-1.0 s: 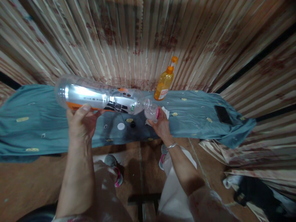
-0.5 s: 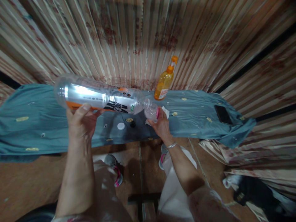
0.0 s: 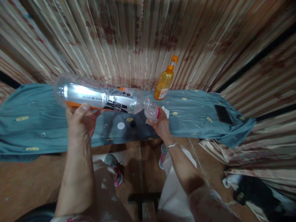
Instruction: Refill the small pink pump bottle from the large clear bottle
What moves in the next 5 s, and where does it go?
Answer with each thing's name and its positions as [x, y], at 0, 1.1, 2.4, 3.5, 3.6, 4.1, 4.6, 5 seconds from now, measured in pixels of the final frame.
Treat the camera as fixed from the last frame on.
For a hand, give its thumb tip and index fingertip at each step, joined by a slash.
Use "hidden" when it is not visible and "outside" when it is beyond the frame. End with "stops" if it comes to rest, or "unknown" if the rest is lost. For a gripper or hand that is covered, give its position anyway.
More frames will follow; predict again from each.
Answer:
left hand: [93, 106]/[82, 91] [90, 105]/[77, 88] [90, 106]/[78, 89] [90, 105]/[77, 87] [90, 105]/[76, 87] [89, 105]/[74, 84] [90, 105]/[75, 87] [90, 105]/[76, 88]

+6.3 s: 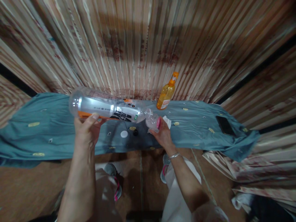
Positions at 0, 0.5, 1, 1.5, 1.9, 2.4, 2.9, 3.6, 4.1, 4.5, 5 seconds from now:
left hand: [100, 114]/[89, 100] [101, 114]/[92, 103] [100, 114]/[91, 103] [101, 114]/[92, 103] [100, 114]/[91, 103] [101, 114]/[90, 102] [101, 114]/[93, 105] [103, 114]/[89, 97] [103, 114]/[88, 97] [104, 114]/[93, 100] [104, 114]/[96, 104]

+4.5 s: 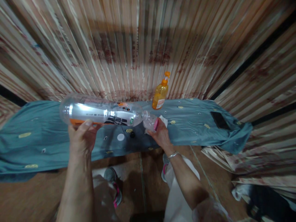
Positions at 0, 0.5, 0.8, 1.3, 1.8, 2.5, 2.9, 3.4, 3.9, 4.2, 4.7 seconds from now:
left hand: [96, 120]/[84, 107] [97, 120]/[87, 111] [96, 119]/[89, 117] [96, 119]/[88, 113] [96, 119]/[90, 117] [96, 119]/[86, 107] [96, 120]/[88, 112] [97, 120]/[81, 102] [96, 120]/[83, 103] [96, 121]/[83, 103] [96, 121]/[85, 105]

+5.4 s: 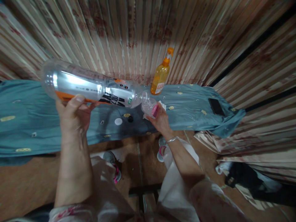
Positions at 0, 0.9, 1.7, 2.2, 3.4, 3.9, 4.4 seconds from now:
left hand: [87, 98]/[69, 76] [87, 98]/[69, 80] [87, 98]/[73, 82] [86, 98]/[70, 81] [85, 98]/[72, 83] [85, 98]/[75, 86] [86, 98]/[62, 74]

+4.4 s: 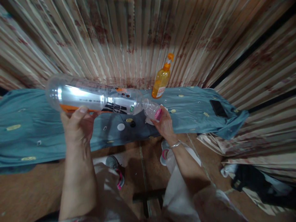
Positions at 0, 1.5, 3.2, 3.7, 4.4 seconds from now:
left hand: [91, 108]/[69, 86] [92, 108]/[74, 90] [91, 109]/[82, 102] [92, 109]/[74, 89] [92, 110]/[80, 97]

